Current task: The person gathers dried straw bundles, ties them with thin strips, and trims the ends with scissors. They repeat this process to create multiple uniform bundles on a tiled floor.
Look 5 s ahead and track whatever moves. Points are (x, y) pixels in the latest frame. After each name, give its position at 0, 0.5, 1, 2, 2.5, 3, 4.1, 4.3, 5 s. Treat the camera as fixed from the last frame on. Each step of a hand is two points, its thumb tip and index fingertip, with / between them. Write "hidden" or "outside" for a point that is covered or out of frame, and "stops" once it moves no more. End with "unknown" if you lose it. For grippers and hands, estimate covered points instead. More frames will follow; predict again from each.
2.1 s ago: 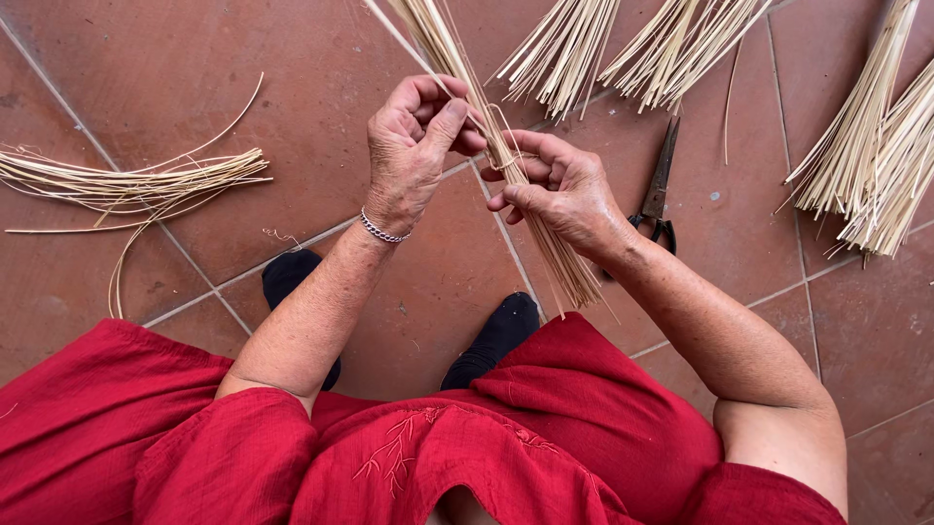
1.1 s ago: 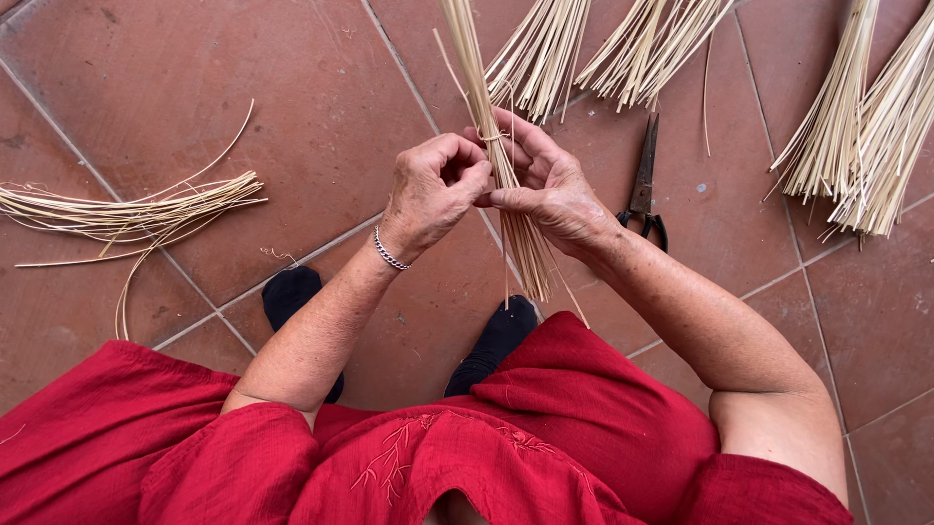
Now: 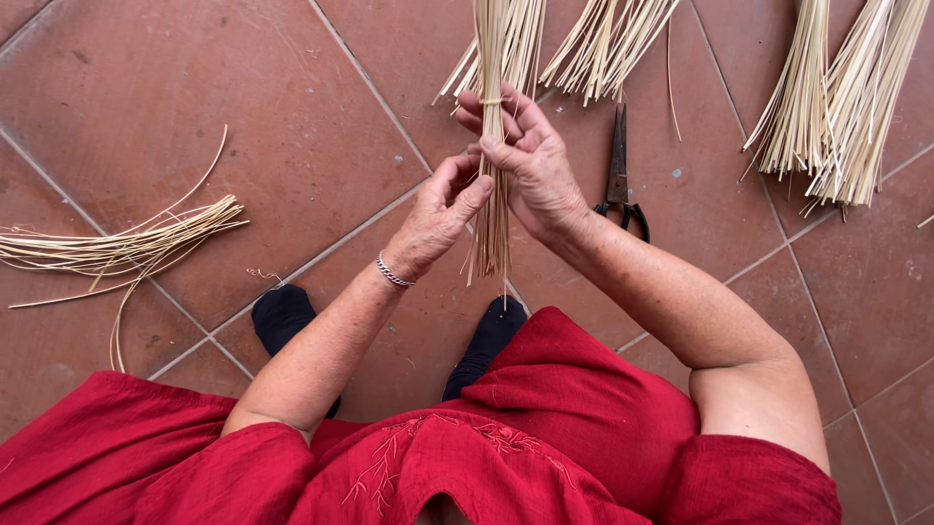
straight straw bundle: (492, 117) (471, 126) (496, 111) (422, 71) (451, 52) (394, 33) (387, 52) (432, 26) (481, 88)
thin knotted tying strip: (492, 101) (476, 124) (496, 129) (412, 195) (454, 162) (468, 171) (450, 163) (443, 145) (488, 156)
left hand: (483, 182)/(487, 164) (471, 186)/(475, 176) (462, 170)/(486, 195) (410, 153)/(408, 150) (419, 183)/(427, 163) (391, 151)/(418, 140) (425, 162)/(437, 164) (407, 158)/(425, 170) (474, 187)/(466, 183)
right hand: (486, 140)/(491, 82) (505, 124)/(490, 115) (553, 89)/(553, 102) (449, 174)/(443, 179) (444, 142)/(439, 141) (439, 162)/(452, 162) (441, 168)/(440, 157) (461, 134)/(446, 133) (504, 108)/(490, 116)

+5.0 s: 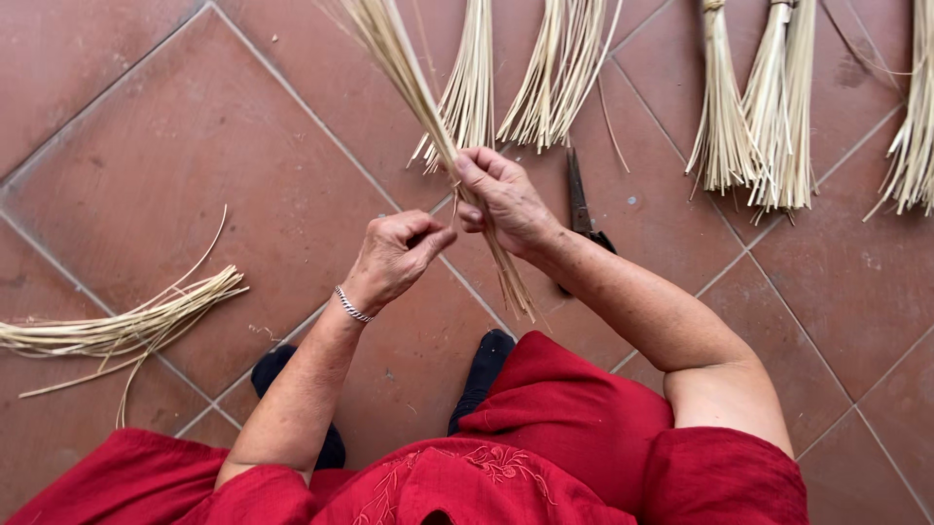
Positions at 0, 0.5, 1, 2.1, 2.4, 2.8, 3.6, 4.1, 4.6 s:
straight straw bundle: (442, 146) (437, 146) (386, 149) (429, 137) (372, 161) (201, 115) (157, 73) (56, 72) (88, 143)
thin knotted tying strip: (455, 201) (445, 195) (429, 197) (439, 185) (433, 181) (420, 249) (423, 268) stops
left hand: (448, 231)/(441, 229) (432, 218)/(436, 214) (429, 202)/(422, 196) (401, 198)/(388, 177) (378, 154)/(402, 164) (157, 78)/(184, 80) (106, 22)/(152, 41) outside (10, 108)/(35, 122)
right hand: (464, 160)/(454, 168) (465, 173)/(450, 157) (442, 198)/(427, 175) (462, 167)/(449, 149) (443, 198)/(427, 190) (469, 231)/(475, 236) (428, 221)/(412, 189) (267, 156)/(261, 149) (282, 212)/(270, 136)

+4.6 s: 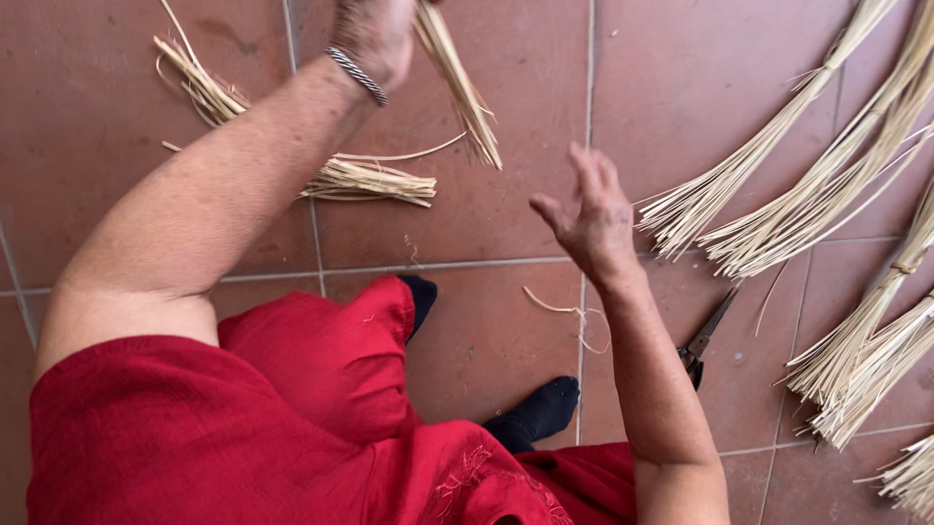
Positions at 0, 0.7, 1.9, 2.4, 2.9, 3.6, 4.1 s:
straight straw bundle: (430, 29) (327, 98) (500, 118) (496, 148) (490, 161) (458, 112) (510, 101)
small curved bunch of loose straw: (299, 168) (279, 141) (457, 111) (466, 142) (477, 157) hidden hidden
left hand: outside (253, 84)/(244, 89) (472, 153)/(467, 162) (469, 180)/(472, 183) (479, 179)/(482, 182) (485, 112)/(499, 107) (548, 133)/(556, 120)
right hand: (531, 204)/(574, 146) (394, 183)/(404, 132) (457, 198)/(453, 208) (480, 208)/(461, 220) (472, 207)/(453, 215) (441, 222)/(429, 221) (469, 155)/(483, 122)

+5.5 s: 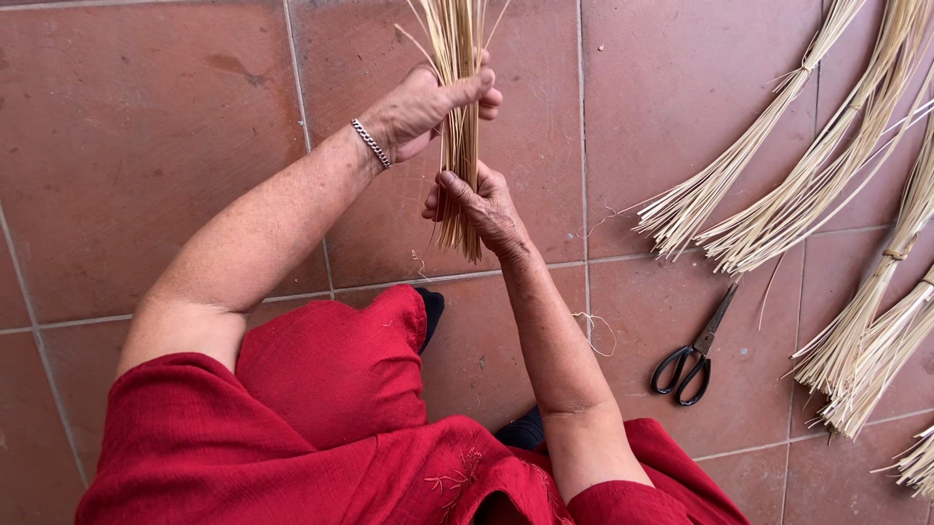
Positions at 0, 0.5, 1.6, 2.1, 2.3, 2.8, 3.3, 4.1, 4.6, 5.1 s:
straight straw bundle: (460, 88) (498, 104) (357, 97) (285, 101) (310, 94) (284, 69) (295, 100) (458, 97) (536, 111) (606, 172)
single long straw strand: hidden (445, 88) (454, 123) (440, 149) (444, 146) (450, 138) (443, 156) (518, 182) (646, 181) (665, 167)
left hand: (485, 81)/(487, 80) (453, 122)/(458, 124) (378, 78)/(395, 104) (315, 52)/(292, 79) (345, 62)/(340, 67) (318, 40)/(325, 44) (316, 68)/(300, 84) (411, 138)/(410, 142) (504, 217)/(500, 242) (614, 216)/(604, 223)
right hand: (446, 170)/(440, 174) (470, 165)/(461, 168) (415, 179)/(411, 163) (382, 220)/(391, 240) (406, 212)/(406, 230) (408, 214)/(408, 225) (412, 208)/(421, 223) (575, 237)/(577, 234) (774, 228)/(770, 235) (812, 281)/(824, 273)

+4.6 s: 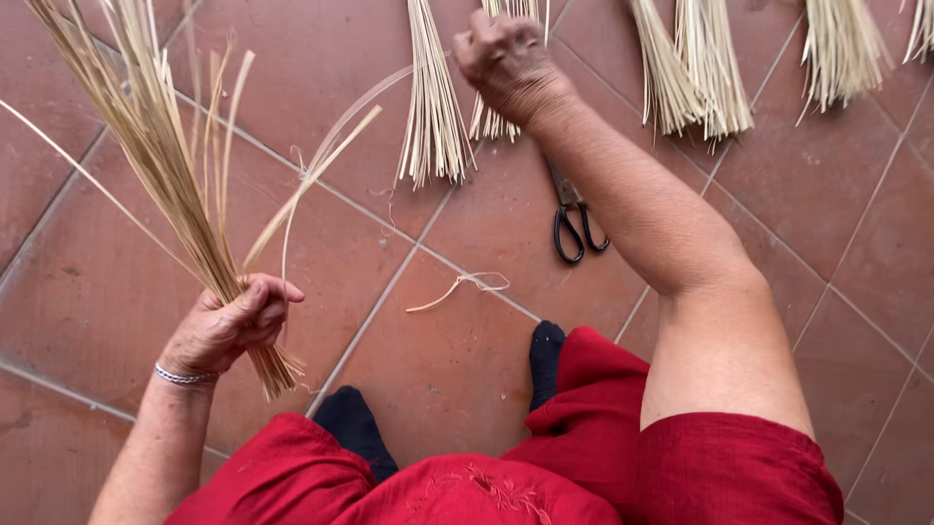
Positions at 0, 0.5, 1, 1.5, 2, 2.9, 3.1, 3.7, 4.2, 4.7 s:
straight straw bundle: (175, 190) (248, 186) (337, 98) (364, 122) (393, 181) (368, 181) (366, 185) (370, 200) (385, 204) (391, 208)
single long straw strand: (343, 124) (297, 124) (374, 88) (463, 65) (472, 70) outside outside outside (729, 1) (711, 20)
left hand: (264, 281)/(296, 292) (308, 202)/(315, 211) (395, 111)/(400, 120) (436, 148)/(442, 152) (450, 193)/(466, 199) (438, 210)/(443, 211) (436, 215)/(443, 217) (434, 222)/(442, 223) (443, 233)/(449, 234) (447, 240)/(453, 240)
right hand: (483, 37)/(488, 45) (539, 51)/(540, 34) (410, 190)/(396, 192) (483, 103)/(476, 105) (476, 111)/(464, 114) (504, 71)/(499, 60) (512, 90)/(510, 89) (505, 79)/(504, 73) (675, 60)/(676, 56) (678, 72)/(675, 66)

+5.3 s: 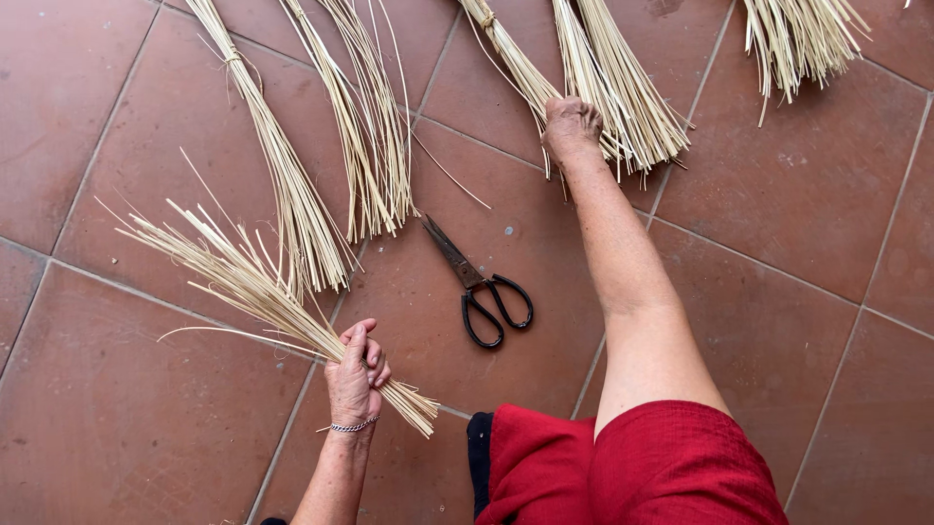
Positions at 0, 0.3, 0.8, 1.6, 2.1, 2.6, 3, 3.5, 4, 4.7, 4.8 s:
straight straw bundle: (285, 314) (292, 303) (298, 308) (271, 275) (186, 269) (185, 288) (170, 295) (75, 353) (11, 431) outside outside
single long straw strand: hidden hidden hidden (434, 84) (263, 251) (282, 271) (267, 272) (163, 292) (105, 354) (60, 352) (69, 351)
short tied straw bundle: (511, 55) (511, 55) (511, 55) (511, 55) (511, 55) (511, 55) (510, 56) (305, 123) (261, 206) (196, 306) (196, 308)
left hand: (358, 328)/(372, 324) (368, 326)/(381, 323) (369, 327)/(384, 324) (359, 295)/(372, 288) (298, 262)/(306, 250) (273, 274)/(283, 266) (253, 275)/(265, 267) (130, 304)/(153, 291) (75, 373)/(100, 355) (58, 357)/(78, 338) (71, 354)/(90, 336)
right hand: (556, 131)/(554, 120) (566, 128)/(559, 129) (565, 135)/(566, 134) (483, 137)/(486, 139) (392, 276)/(395, 277) (500, 88)/(517, 54) (523, 82)/(538, 76) (440, 167)/(443, 169) (431, 218)/(436, 218) (417, 285)/(414, 268) (417, 285)/(412, 268)

